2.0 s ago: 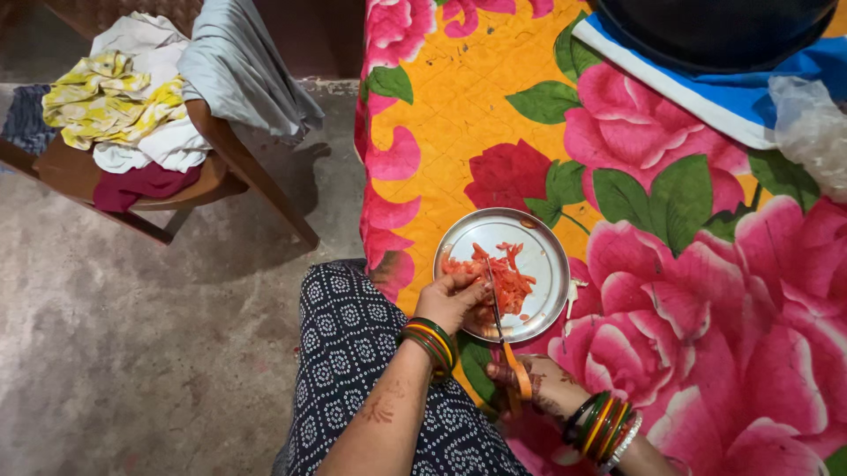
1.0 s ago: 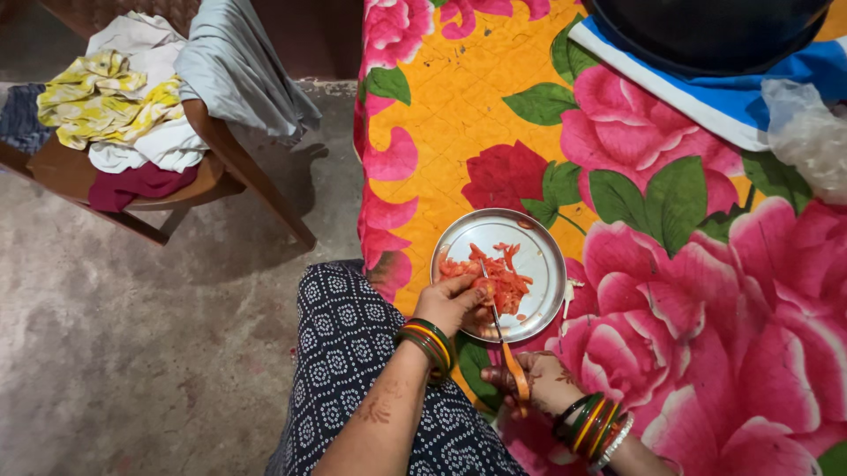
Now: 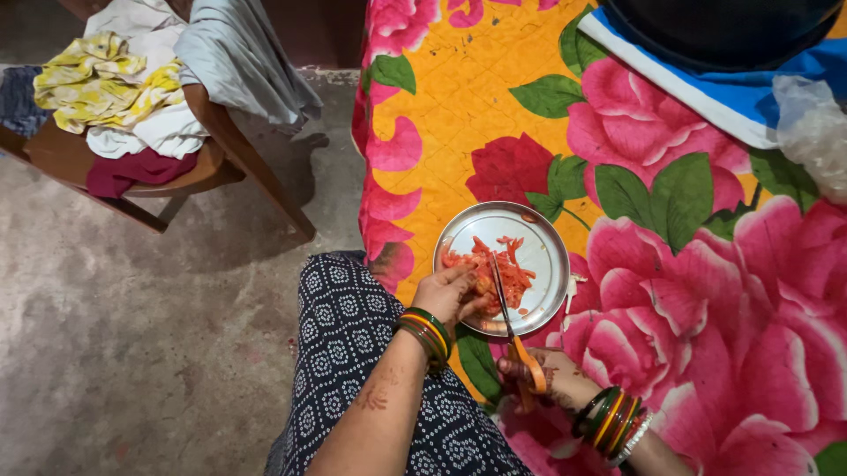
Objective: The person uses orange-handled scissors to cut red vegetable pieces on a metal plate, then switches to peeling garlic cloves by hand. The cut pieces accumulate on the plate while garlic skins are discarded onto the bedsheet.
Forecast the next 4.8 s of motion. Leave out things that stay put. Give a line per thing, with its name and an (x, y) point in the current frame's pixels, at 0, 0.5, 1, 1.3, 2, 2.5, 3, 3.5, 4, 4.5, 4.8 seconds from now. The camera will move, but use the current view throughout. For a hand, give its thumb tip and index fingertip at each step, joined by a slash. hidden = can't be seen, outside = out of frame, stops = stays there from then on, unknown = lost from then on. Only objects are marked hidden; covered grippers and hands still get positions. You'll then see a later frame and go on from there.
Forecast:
left hand: (469, 275)/(478, 265) (470, 275)/(483, 275) (478, 276)/(481, 279) (471, 270)/(477, 273) (482, 289)/(483, 272) (483, 286)/(486, 269) (484, 291)/(483, 259) (486, 287)/(482, 254) (483, 278)/(484, 255) stops
right hand: (507, 363)/(507, 377) (497, 370)/(513, 385) (485, 378)/(508, 391) (488, 370)/(503, 376) (489, 362)/(496, 371) (494, 361)/(495, 373) (495, 356)/(493, 380) (488, 352)/(492, 370) (485, 359)/(489, 366) (480, 353)/(491, 380) (489, 349)/(490, 370)

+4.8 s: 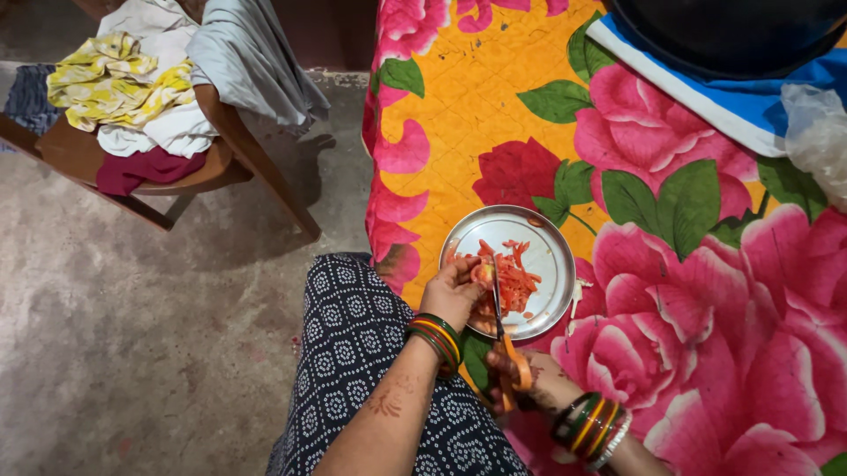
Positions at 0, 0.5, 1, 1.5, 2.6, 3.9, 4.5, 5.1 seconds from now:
right hand: (492, 353)/(492, 375) (485, 359)/(489, 365) (494, 359)/(492, 387) (488, 366)/(490, 375) (479, 368)/(486, 391) (481, 360)/(478, 387) (485, 359)/(484, 391) (482, 364)/(483, 380)

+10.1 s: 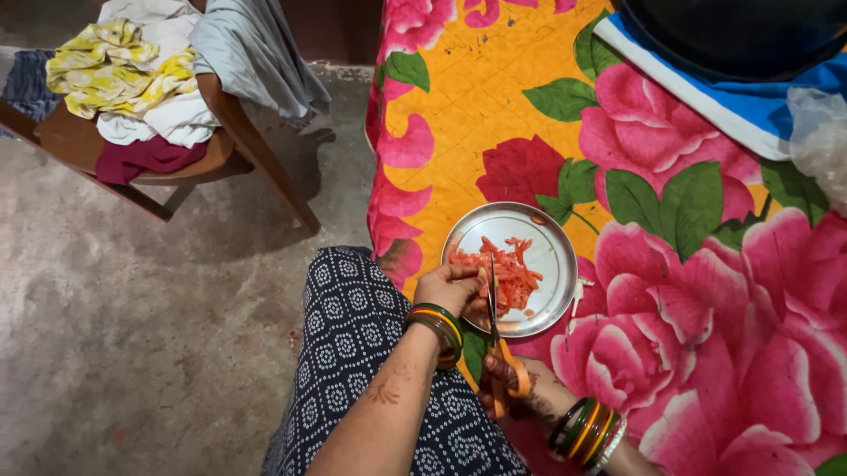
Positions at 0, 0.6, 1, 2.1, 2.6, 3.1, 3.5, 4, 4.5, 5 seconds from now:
orange-handled scissors: (496, 337) (498, 337) (494, 338) (495, 340) (492, 341) (491, 339) (503, 337) (542, 341) (528, 346) (516, 350)
left hand: (478, 279)/(477, 274) (474, 283)/(480, 271) (475, 287)/(478, 282) (473, 276)/(457, 252) (475, 277)/(454, 256) (473, 278)/(452, 254) (467, 274)/(456, 246) (486, 294)/(494, 286) (501, 279)/(498, 272) (494, 297)/(499, 290)
right hand: (491, 358)/(488, 385) (494, 355)/(489, 379) (482, 361)/(477, 381) (486, 366)/(488, 391) (474, 372)/(482, 385) (480, 364)/(482, 382) (490, 367)/(497, 384) (533, 373)/(531, 386) (521, 384)/(517, 398) (503, 389)/(509, 393)

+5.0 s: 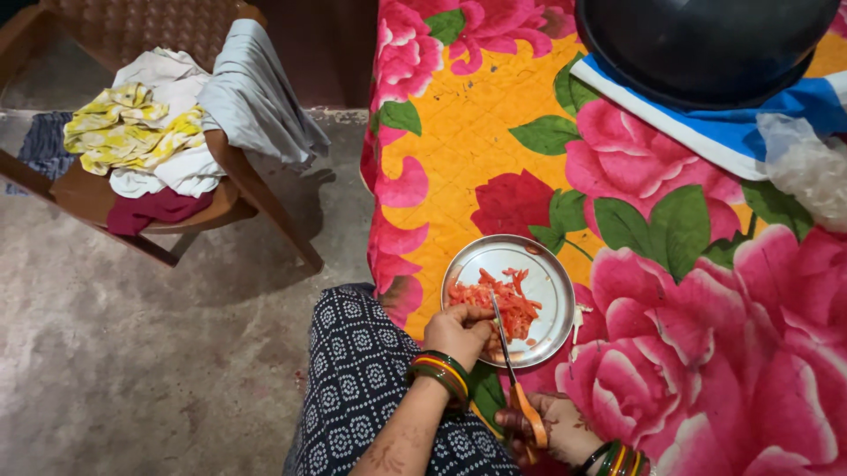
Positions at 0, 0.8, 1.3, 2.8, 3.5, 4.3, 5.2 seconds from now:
orange-handled scissors: (512, 377) (506, 369) (536, 364) (509, 323) (561, 290) (521, 267) (521, 267)
left hand: (487, 325)/(491, 317) (479, 311)/(486, 301) (509, 323)/(519, 305) (521, 336)/(514, 335) (515, 314)/(503, 283) (511, 343)/(518, 304) (477, 349)/(478, 309)
right hand: (500, 417)/(507, 421) (497, 403)/(503, 408) (548, 371)/(527, 391) (573, 389)/(541, 365) (611, 289)/(605, 278) (565, 354)/(570, 344) (567, 369)/(572, 362)

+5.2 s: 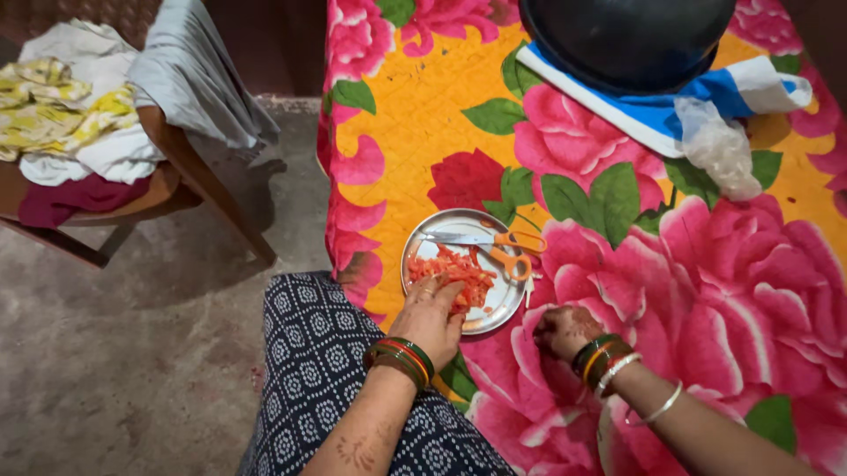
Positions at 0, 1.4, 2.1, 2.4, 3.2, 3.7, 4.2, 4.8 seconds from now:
garlic clove: hidden (498, 314) (490, 324) (488, 322) (479, 318) (491, 326) stops
left hand: (459, 317)/(458, 280) (487, 306)/(492, 309) (485, 324)/(486, 329) (482, 323)/(482, 329) (475, 315)/(475, 325) (478, 323)/(477, 331) stops
right hand: (537, 336)/(542, 330) (517, 321)/(512, 310) (499, 331)/(496, 319) (499, 329)/(495, 318) (489, 326)/(484, 312) (507, 333)/(499, 328) (497, 340)/(488, 324) (497, 340)/(488, 324)

